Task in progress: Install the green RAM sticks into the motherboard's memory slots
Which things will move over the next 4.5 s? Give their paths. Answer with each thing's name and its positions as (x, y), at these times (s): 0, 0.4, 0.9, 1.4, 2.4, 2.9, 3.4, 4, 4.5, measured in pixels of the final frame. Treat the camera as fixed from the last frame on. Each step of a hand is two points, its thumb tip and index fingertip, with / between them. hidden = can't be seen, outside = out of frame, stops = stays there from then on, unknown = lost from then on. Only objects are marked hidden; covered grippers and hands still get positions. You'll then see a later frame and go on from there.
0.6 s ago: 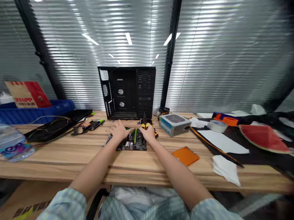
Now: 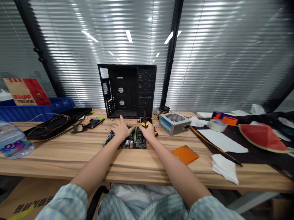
left hand: (134, 126)/(120, 116) (135, 126)/(121, 117) (135, 125)/(121, 118) (133, 125)/(120, 118) (131, 123)/(116, 118) (126, 119)/(114, 118) (115, 115)/(114, 120) (115, 126)/(113, 122) (119, 126)/(113, 122)

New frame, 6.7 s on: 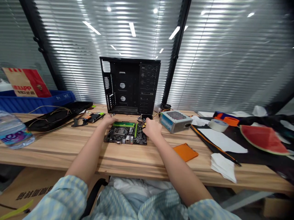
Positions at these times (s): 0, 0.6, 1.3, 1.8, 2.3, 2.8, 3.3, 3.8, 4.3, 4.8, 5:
left hand: (120, 121)/(114, 119) (121, 121)/(115, 119) (121, 124)/(115, 119) (121, 123)/(115, 119) (116, 115)/(114, 108) (123, 124)/(124, 124) (122, 123)/(123, 124) (122, 123)/(123, 123) (122, 122)/(121, 123) (112, 120)/(115, 118) (111, 121)/(115, 118)

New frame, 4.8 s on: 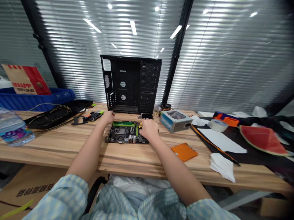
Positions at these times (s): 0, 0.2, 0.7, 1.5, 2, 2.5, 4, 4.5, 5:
green RAM stick: (123, 122) (123, 122) (123, 122) (125, 117) (126, 109) (129, 109) (133, 108) (136, 109) (139, 110)
yellow and black pliers: (140, 125) (141, 125) (141, 125) (142, 123) (141, 119) stops
left hand: (112, 119)/(115, 117) (111, 119)/(115, 116) (119, 120)/(120, 119) (125, 116)/(124, 117) (126, 108)/(123, 109) (128, 109)/(126, 110) (132, 113)/(132, 107) (134, 113)/(134, 107) (134, 113)/(134, 104)
right hand: (143, 128)/(142, 123) (143, 129)/(143, 123) (144, 130)/(144, 126) (144, 127)/(144, 123) (140, 123)/(141, 116) (137, 124)/(138, 116) (134, 124)/(136, 121) (133, 124)/(139, 123) (134, 125)/(139, 122)

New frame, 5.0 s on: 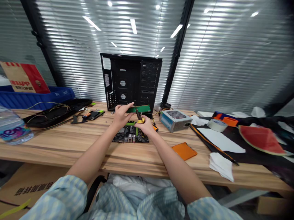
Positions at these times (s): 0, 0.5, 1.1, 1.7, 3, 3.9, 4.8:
green RAM stick: (139, 109) (141, 113) (141, 110) (142, 110) (140, 107) (137, 106) (135, 104)
yellow and black pliers: (141, 120) (141, 120) (141, 118) (142, 118) (141, 118) (143, 118) (148, 115)
right hand: (134, 125)/(139, 122) (134, 124)/(137, 122) (137, 123)/(139, 123) (138, 123)/(140, 123) (135, 125)/(138, 122) (141, 122)/(144, 118) (144, 118)/(149, 116)

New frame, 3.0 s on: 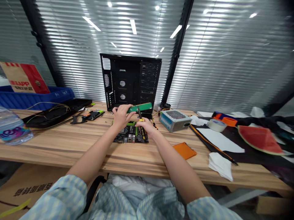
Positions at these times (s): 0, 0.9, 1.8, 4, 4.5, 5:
green RAM stick: (140, 108) (136, 107) (134, 105) (136, 110) (137, 112) (134, 112)
yellow and black pliers: (141, 119) (142, 118) (148, 115) (142, 119) stops
left hand: (134, 111)/(132, 106) (132, 111)/(130, 106) (131, 109)/(128, 105) (137, 114)/(131, 102) (138, 118)/(130, 103) (135, 116)/(130, 102)
right hand: (135, 125)/(138, 123) (141, 122)/(144, 118) (144, 118)/(149, 116) (141, 122)/(143, 117) (142, 120)/(144, 117) (144, 121)/(144, 117)

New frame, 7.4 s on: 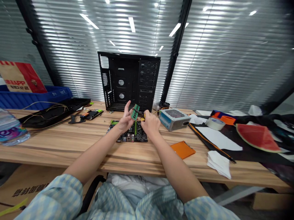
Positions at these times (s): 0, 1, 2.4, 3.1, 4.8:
green RAM stick: (135, 112) (133, 119) (131, 121) (135, 111) (139, 109)
left hand: (131, 116)/(131, 100) (136, 115)/(137, 120) (140, 120)/(133, 126) (138, 122)/(135, 111) (137, 116)/(134, 108)
right hand: (145, 119)/(145, 116) (144, 116)/(142, 117) (140, 124)/(143, 122) (142, 120)/(143, 118) (141, 123)/(140, 122)

